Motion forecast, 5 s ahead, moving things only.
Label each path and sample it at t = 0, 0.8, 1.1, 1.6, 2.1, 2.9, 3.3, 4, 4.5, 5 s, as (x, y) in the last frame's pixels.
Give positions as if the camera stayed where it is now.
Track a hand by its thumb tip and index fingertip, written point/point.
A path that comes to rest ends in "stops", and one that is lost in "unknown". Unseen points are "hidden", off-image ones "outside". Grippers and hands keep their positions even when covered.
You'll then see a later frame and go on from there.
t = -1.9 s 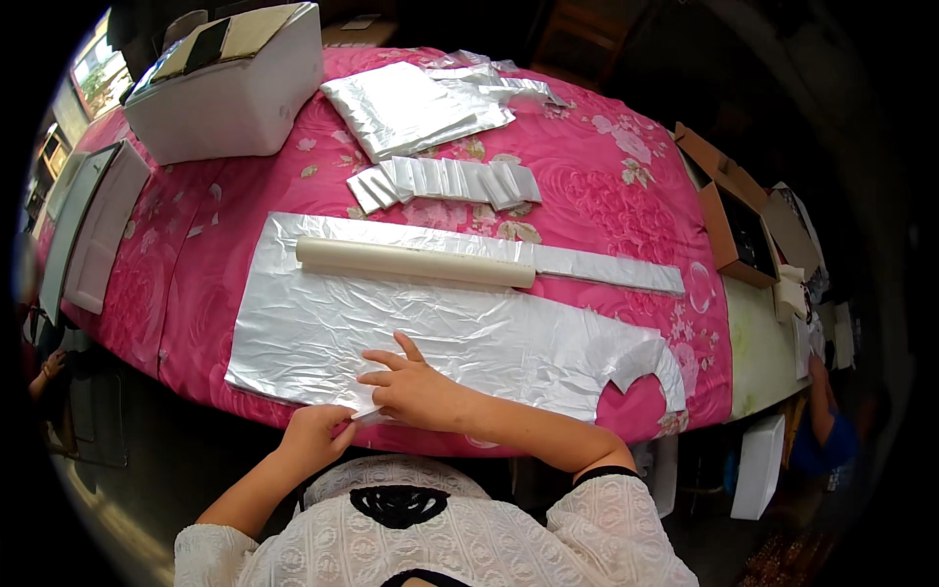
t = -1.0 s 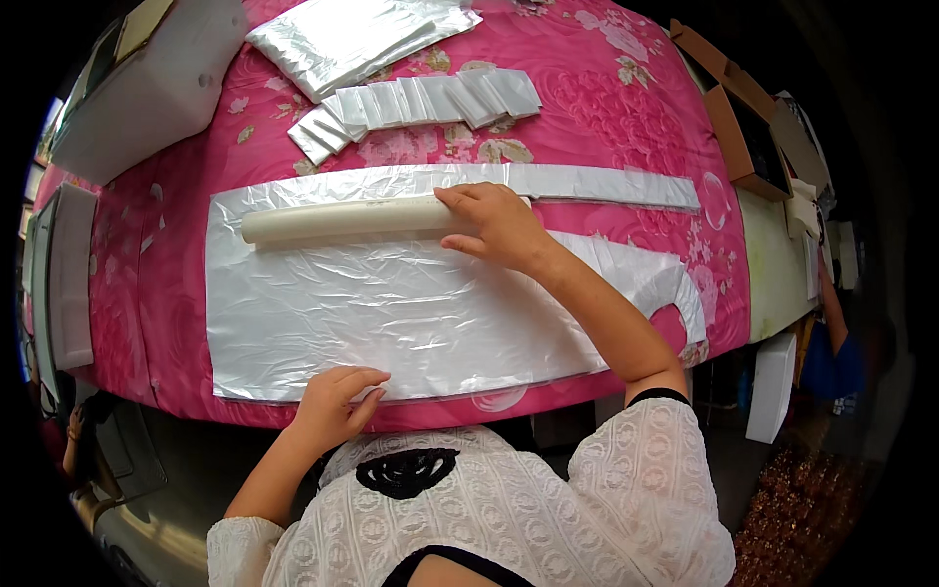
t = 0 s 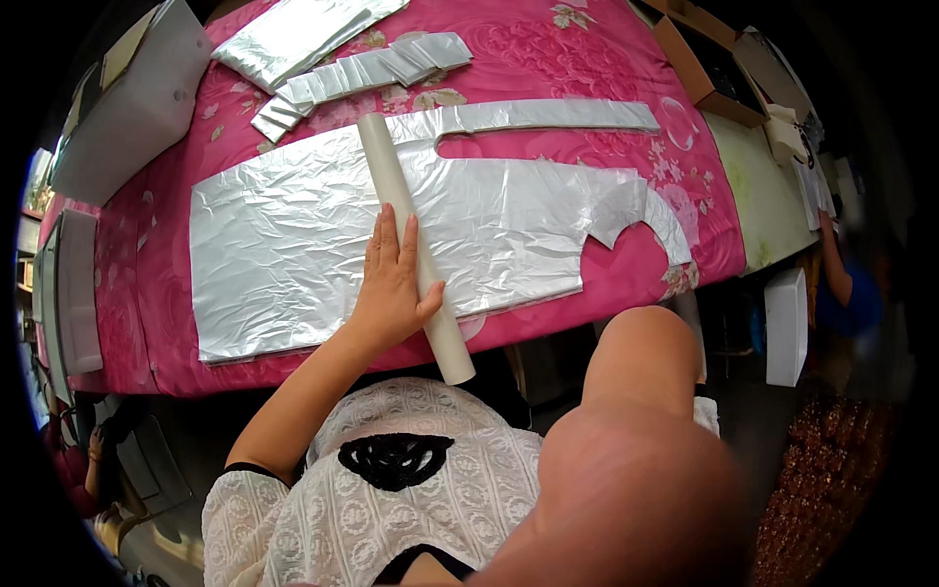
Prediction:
thin translucent plastic apron: (384, 244) (384, 244) (466, 229) (457, 234) (447, 235) (389, 239) (377, 240) (360, 220) (370, 219) (353, 216)
left hand: (437, 285)/(411, 215) (441, 286)/(434, 219) unknown
right hand: (409, 545)/outside (572, 206)/(591, 178) (630, 203)/(646, 177) (603, 193)/(618, 171) (588, 200)/(604, 200) (438, 365)/(457, 354) (448, 363)/(465, 361) (440, 256)/(465, 258) (462, 108)/(451, 112) (542, 36)/(519, 31)

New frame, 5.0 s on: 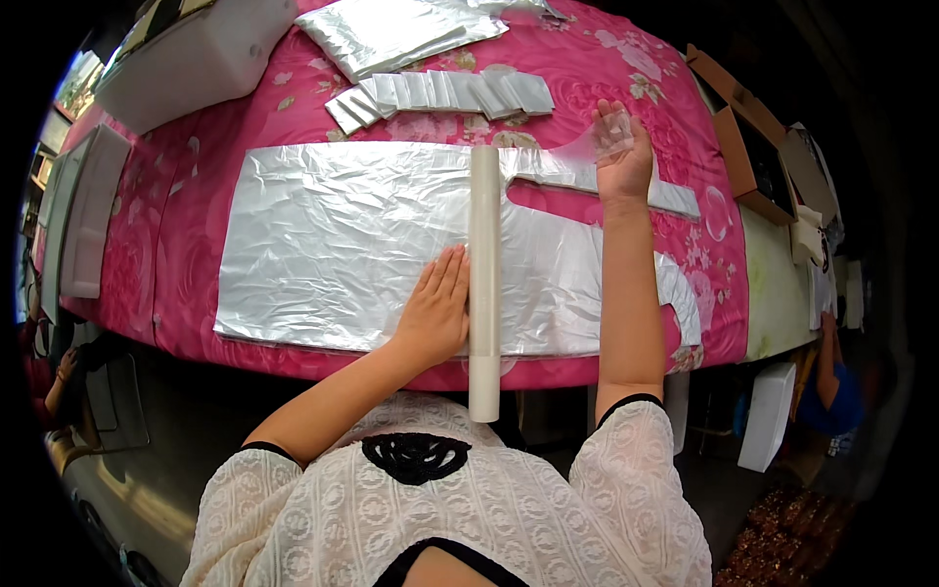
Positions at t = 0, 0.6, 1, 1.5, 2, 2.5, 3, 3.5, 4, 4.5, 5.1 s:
white plastic tube: (484, 283) (484, 283) (484, 283) (484, 283) (447, 281) (300, 283) (242, 269) (235, 286) (263, 281) (273, 272) (281, 276)
thin translucent plastic apron: (440, 242) (420, 236) (431, 239) (435, 241) (417, 247) (295, 258) (248, 243) (228, 243) (254, 236) (262, 235) (275, 236)
left hand: (460, 305)/(464, 256) (476, 303)/(473, 258) (470, 304)/(470, 257) (465, 308)/(466, 256) (369, 285)/(360, 230) (252, 373)/(244, 343) (263, 367)/(245, 352) (269, 393)/(282, 362) (313, 378)/(311, 353) (321, 367)/(311, 350) (326, 373)/(326, 349)
right hand: (636, 116)/(615, 102) (217, 307)/(224, 254) (507, 232)/(521, 192) (575, 253)/(588, 217) (437, 339)/(418, 289) (327, 300)/(302, 260) (210, 282)/(195, 251) (197, 241)/(224, 224) (229, 268)/(245, 249) (280, 327)/(295, 310) (291, 328)/(298, 306)

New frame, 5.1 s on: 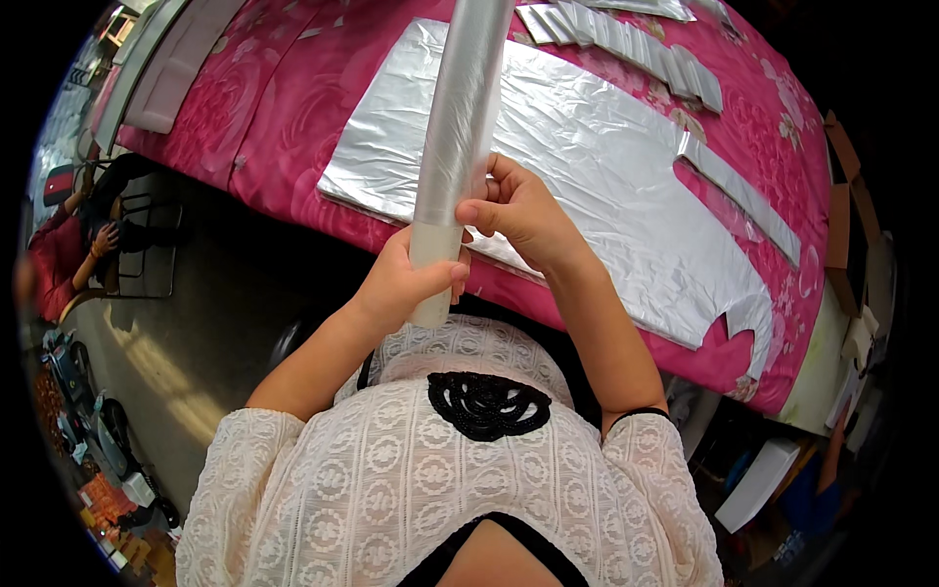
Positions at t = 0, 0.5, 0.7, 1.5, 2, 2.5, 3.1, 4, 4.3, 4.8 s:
white plastic tube: (455, 144) (497, 154) (499, 193) (487, 241) (488, 241) (477, 327) (565, 205) (663, 206) (673, 210) (569, 190)
thin translucent plastic apron: (464, 100) (510, 117) (526, 154) (522, 219) (531, 211) (652, 195) (592, 167) (574, 194) (581, 186) (553, 220)
left hand: (467, 268)/(466, 242) (455, 208)/(493, 230) (481, 246)/(474, 256) (442, 303)/(435, 301) (444, 308)/(441, 300) (380, 343)/(390, 314) (521, 247)/(547, 220) (542, 333)/(567, 263) (542, 301)/(579, 239) (535, 320)/(568, 275)
right hand: (452, 203)/(455, 185) (453, 257)/(465, 226) (500, 255)/(523, 217) (614, 134)/(607, 139) (622, 144)/(620, 150) (736, 173)/(731, 176) (654, 117)/(651, 120) (659, 226)/(673, 185) (670, 237)/(695, 195) (577, 200)/(562, 164)

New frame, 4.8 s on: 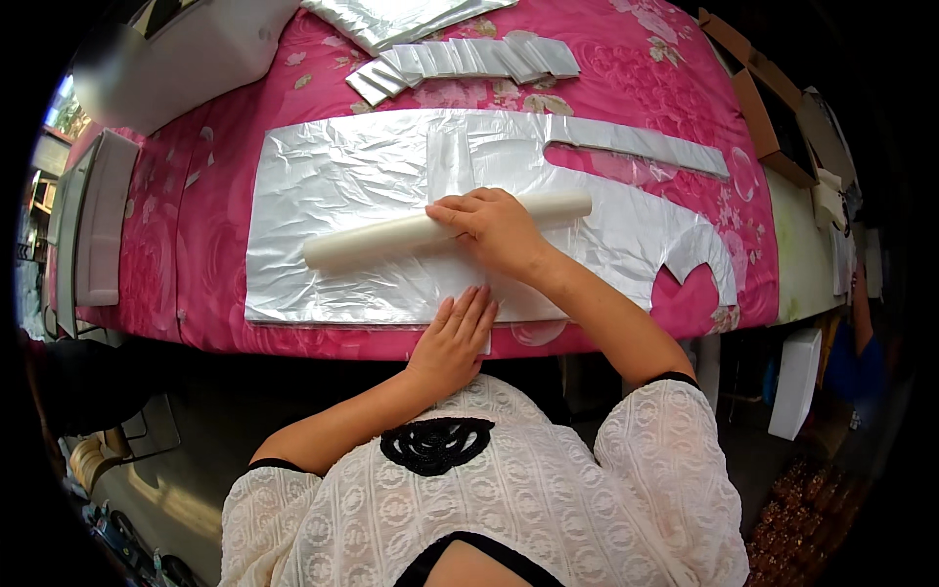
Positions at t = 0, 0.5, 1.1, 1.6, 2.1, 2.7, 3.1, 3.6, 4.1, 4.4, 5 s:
white plastic tube: (452, 227) (490, 248) (496, 149) (452, 171) (447, 136) stops
thin translucent plastic apron: (456, 258) (477, 219) (464, 236) (457, 240) (458, 258) (460, 282) (462, 274) (455, 222) stops
left hand: (480, 354)/(490, 302) (499, 334)/(511, 294) (485, 339)/(496, 299) (471, 350)/(488, 309) (448, 361)/(464, 342) (446, 353)/(448, 320) (434, 298)/(449, 272) (429, 256)/(409, 207) (489, 295)/(452, 226) (472, 279)/(449, 218) (442, 273)/(455, 236)
right hand: (464, 232)/(434, 207) (525, 260)/(491, 233) (515, 174)/(491, 141) (471, 177)/(441, 152) (487, 264)/(454, 247) (480, 293)/(460, 275) (481, 287)/(467, 274) (468, 230)/(480, 248) (469, 241)/(482, 248) (482, 251)/(475, 217) (486, 241)/(462, 232)

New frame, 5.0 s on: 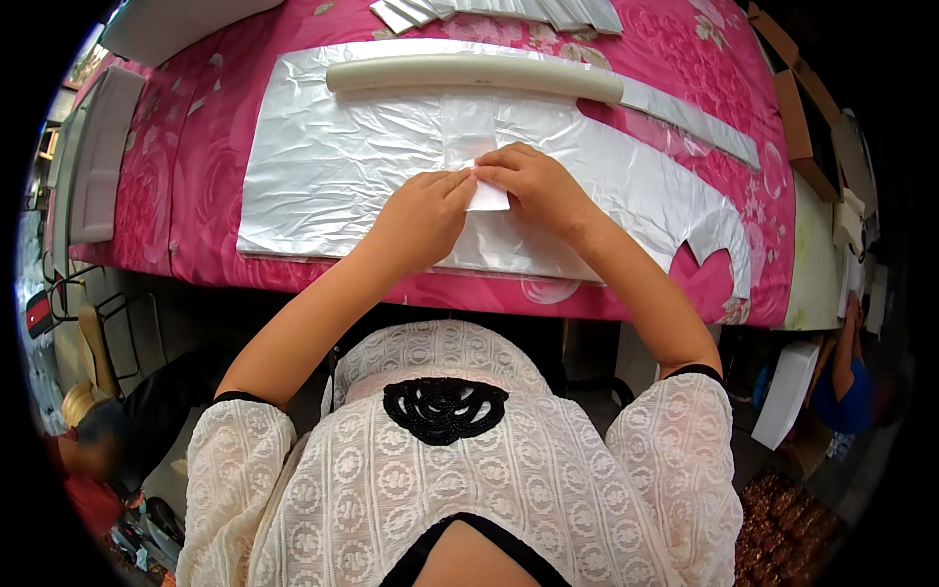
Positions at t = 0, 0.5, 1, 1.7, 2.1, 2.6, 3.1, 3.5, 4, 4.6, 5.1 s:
white plastic tube: (478, 72) (478, 72) (478, 72) (478, 72) (478, 72) (478, 72) (478, 72) (478, 72) (478, 72) (495, 162) (544, 193)
thin translucent plastic apron: (475, 167) (469, 224) (456, 178) (452, 172) (473, 171) (463, 172) (380, 322) (515, 80) (606, 17) (617, 19) (617, 19)
left hand: (455, 216)/(474, 178) (435, 251)/(463, 224) (443, 193)/(415, 162) (450, 192)/(415, 131) (502, 215)/(456, 136) (475, 211)/(426, 138) (383, 302)/(394, 307) (404, 285)/(399, 248) (414, 280)/(420, 250) (513, 211)/(506, 137) (545, 246)/(557, 177)
right hand: (506, 187)/(482, 175) (502, 234)/(483, 224) (477, 177)/(492, 193) (474, 171)/(497, 193) (473, 170)/(491, 192) (492, 179)/(503, 163) (358, 304)/(354, 247) (538, 81)/(537, 84) (600, 24)/(615, 15) (549, 249)/(556, 204) (698, 225)/(712, 205)

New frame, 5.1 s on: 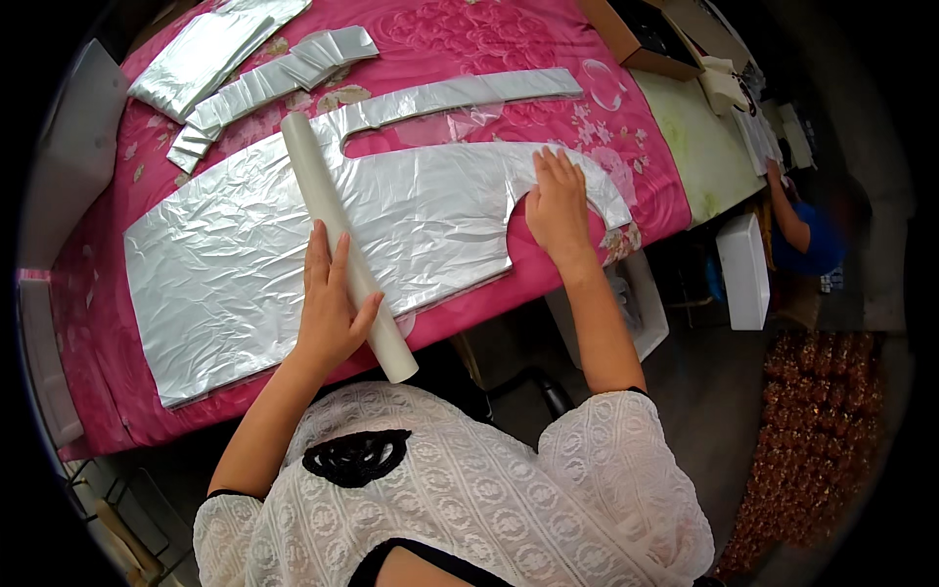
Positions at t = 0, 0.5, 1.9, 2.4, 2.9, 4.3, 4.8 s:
white plastic tube: (342, 252) (355, 254) (366, 248) (362, 254) (362, 254) (231, 326) (189, 344)
thin translucent plastic apron: (381, 232) (387, 228) (313, 254) (312, 242) (287, 239) (225, 282) (175, 314)
left hand: (372, 295)/(344, 233) (390, 301)/(365, 238) (346, 273)/(332, 221) (349, 281)/(330, 232) (355, 283)/(335, 231) (176, 386)/(150, 363) (202, 433)/(180, 413)
right hand: (531, 185)/(538, 156) (591, 188)/(596, 179) (402, 378)/(423, 362) (332, 186)/(351, 188) (490, 23)/(472, 12) (240, 498)/(234, 482) (181, 356)/(157, 339)

